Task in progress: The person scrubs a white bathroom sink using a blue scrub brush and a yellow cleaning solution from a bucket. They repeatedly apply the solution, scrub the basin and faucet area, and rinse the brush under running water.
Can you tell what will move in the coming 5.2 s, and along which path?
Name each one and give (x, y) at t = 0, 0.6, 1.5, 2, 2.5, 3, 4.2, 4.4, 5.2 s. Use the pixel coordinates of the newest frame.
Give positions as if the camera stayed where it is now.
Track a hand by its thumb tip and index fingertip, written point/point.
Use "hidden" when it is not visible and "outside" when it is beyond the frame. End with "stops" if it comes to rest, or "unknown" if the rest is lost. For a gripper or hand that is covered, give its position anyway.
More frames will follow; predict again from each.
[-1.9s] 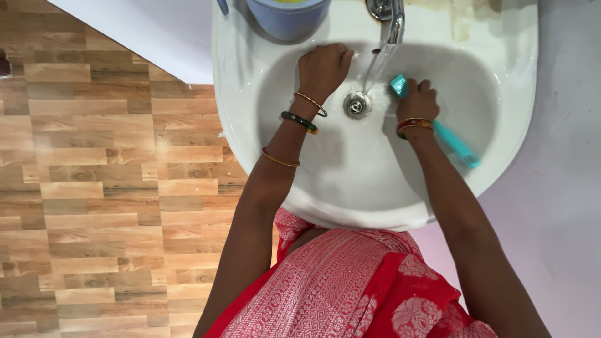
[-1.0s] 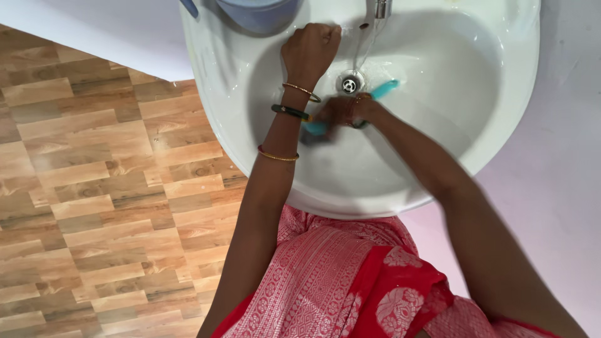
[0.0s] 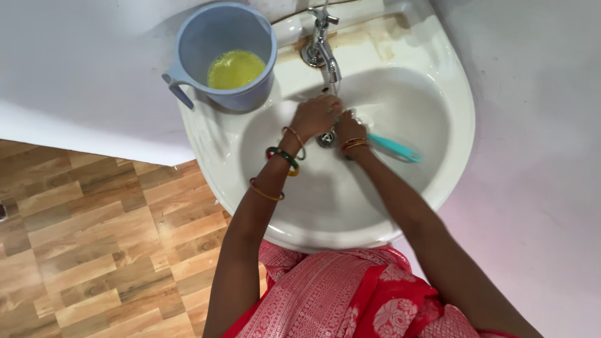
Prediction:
turquoise scrub brush: (374, 139) (444, 109) (405, 114) (363, 115) (394, 107) (457, 102) (388, 104) (381, 116) (381, 115)
left hand: (341, 109)/(338, 105) (318, 112)/(314, 107) (321, 116)/(315, 109) (320, 107)/(316, 111) (318, 94)/(314, 97) (316, 99)/(313, 100) (318, 102)/(316, 103) (319, 101)/(317, 103) (323, 90)/(318, 97)
right hand: (340, 125)/(344, 113) (436, 144)/(432, 124) (371, 112)/(363, 109) (322, 125)/(313, 119) (359, 110)/(351, 108) (429, 132)/(423, 121) (348, 104)/(340, 98) (341, 121)/(337, 116) (342, 114)/(337, 103)

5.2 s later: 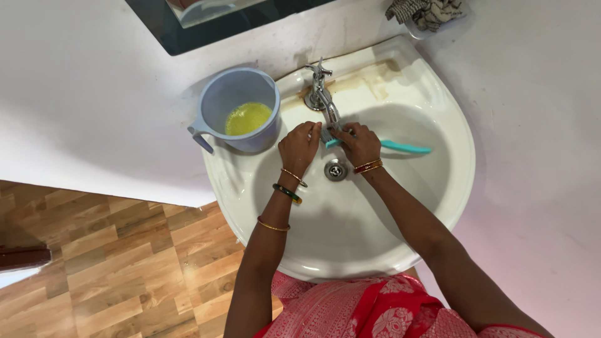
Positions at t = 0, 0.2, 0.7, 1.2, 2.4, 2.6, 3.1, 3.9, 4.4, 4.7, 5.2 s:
turquoise scrub brush: (378, 144) (387, 141) (370, 168) (362, 184) (378, 159) (394, 151) (406, 134) (419, 134) (404, 105) (394, 85) (380, 105)
left hand: (319, 125)/(317, 131) (318, 125)/(315, 130) (319, 129)/(316, 135) (320, 129)/(317, 135) (349, 119)/(351, 114) (339, 82)/(323, 59) (330, 63)/(319, 49) (312, 76)/(320, 77) (316, 169)/(307, 138) (315, 170)/(305, 135) (314, 167)/(302, 128)
right hand: (341, 145)/(336, 135) (350, 146)/(343, 136) (327, 180)/(331, 168) (338, 202)/(322, 185) (338, 151)/(342, 150) (349, 141)/(353, 131) (367, 121)/(374, 101) (385, 109)/(396, 90) (366, 95)/(366, 78) (357, 79)/(360, 67) (352, 94)/(348, 80)

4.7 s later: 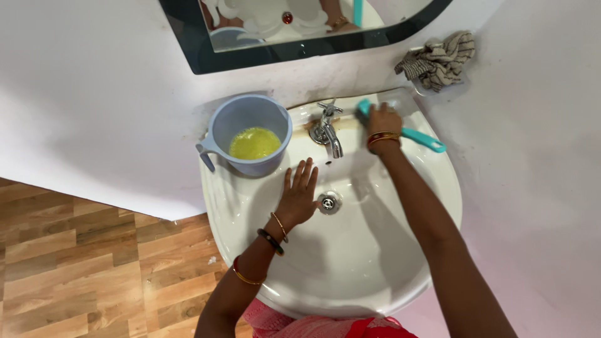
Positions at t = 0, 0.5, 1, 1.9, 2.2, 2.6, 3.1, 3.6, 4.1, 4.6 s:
turquoise scrub brush: (401, 131) (386, 147) (384, 136) (400, 149) (410, 156) (385, 152) (392, 138) (404, 130) (403, 131) (381, 144)
left hand: (320, 203)/(314, 167) (319, 199)/(313, 161) (319, 196)/(311, 159) (318, 196)/(314, 158) (317, 196)/(314, 158) (315, 195)/(313, 157) (318, 195)/(315, 158) (321, 194)/(318, 156) stops
right hand: (367, 120)/(370, 110) (361, 133)/(357, 120) (353, 132)/(352, 115) (372, 138)/(373, 120) (384, 142)/(383, 126) (356, 140)/(354, 125) (358, 125)/(362, 118) (369, 118)/(376, 113) (376, 122)/(378, 111) (353, 134)/(348, 123)

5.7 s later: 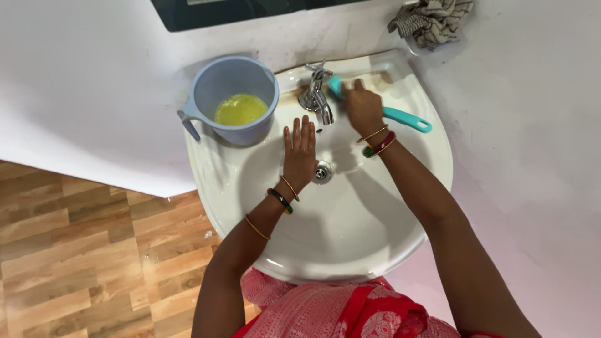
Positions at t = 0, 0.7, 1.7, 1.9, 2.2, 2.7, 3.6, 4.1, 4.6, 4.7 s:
turquoise scrub brush: (379, 110) (387, 103) (364, 167) (306, 154) (324, 105) (333, 108) (346, 122) (389, 161) (418, 96) (399, 98)
blue plastic mug: (235, 100) (235, 100) (241, 110) (216, 110) (164, 123) (170, 96) (260, 82) (249, 91) (254, 94) (254, 94)
left hand: (319, 159)/(311, 123) (241, 142)/(228, 132) (198, 110)/(190, 97) (170, 113)/(155, 98) (106, 133)/(94, 118) (113, 97)/(107, 79) (230, 74)/(222, 60) (214, 100)/(222, 91) (266, 175)/(241, 148) (267, 176)/(242, 147)
right hand: (352, 96)/(353, 89) (356, 91)/(361, 86) (320, 167)/(311, 149) (269, 153)/(260, 135) (285, 107)/(287, 97) (310, 96)/(310, 84) (322, 103)/(322, 84) (356, 132)/(360, 112) (386, 78)/(391, 76) (367, 80)/(368, 78)

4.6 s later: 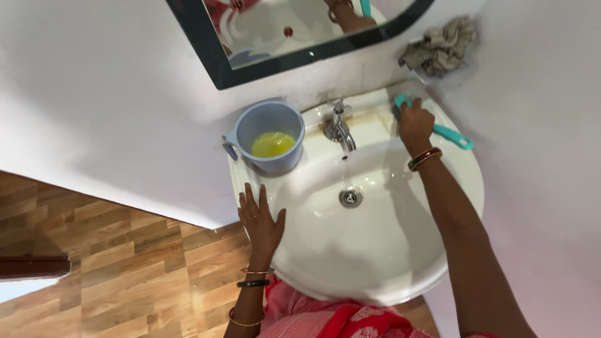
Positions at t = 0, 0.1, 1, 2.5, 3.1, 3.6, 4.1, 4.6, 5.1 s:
turquoise scrub brush: (433, 126) (413, 129) (397, 138) (412, 122) (461, 118) (432, 146) (394, 164) (385, 165) (395, 165)
right hand: (398, 111)/(403, 109) (380, 114)/(381, 112) (362, 131)/(358, 127) (377, 123)/(378, 120) (421, 120)/(417, 107) (393, 144)/(385, 134) (359, 172)/(351, 162) (358, 172)/(345, 171) (363, 179)/(355, 176)

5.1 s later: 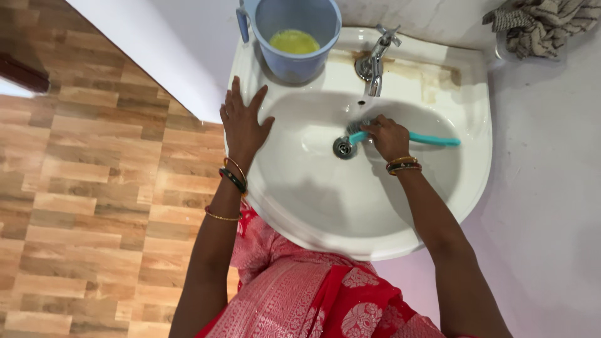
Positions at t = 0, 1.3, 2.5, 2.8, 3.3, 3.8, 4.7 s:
turquoise scrub brush: (404, 137) (353, 150) (353, 144) stops
left hand: (271, 122)/(263, 87) (396, 41)/(385, 43) (354, 99)/(361, 106) (353, 98)/(365, 104) (346, 89)/(365, 97) (352, 93)/(363, 102) (437, 57)/(434, 49)
right hand: (366, 133)/(360, 126) (366, 142)/(368, 133) (375, 110)/(370, 104) (374, 109)/(368, 102) (374, 105)/(371, 103) (371, 109)/(369, 106) (464, 80)/(458, 73)

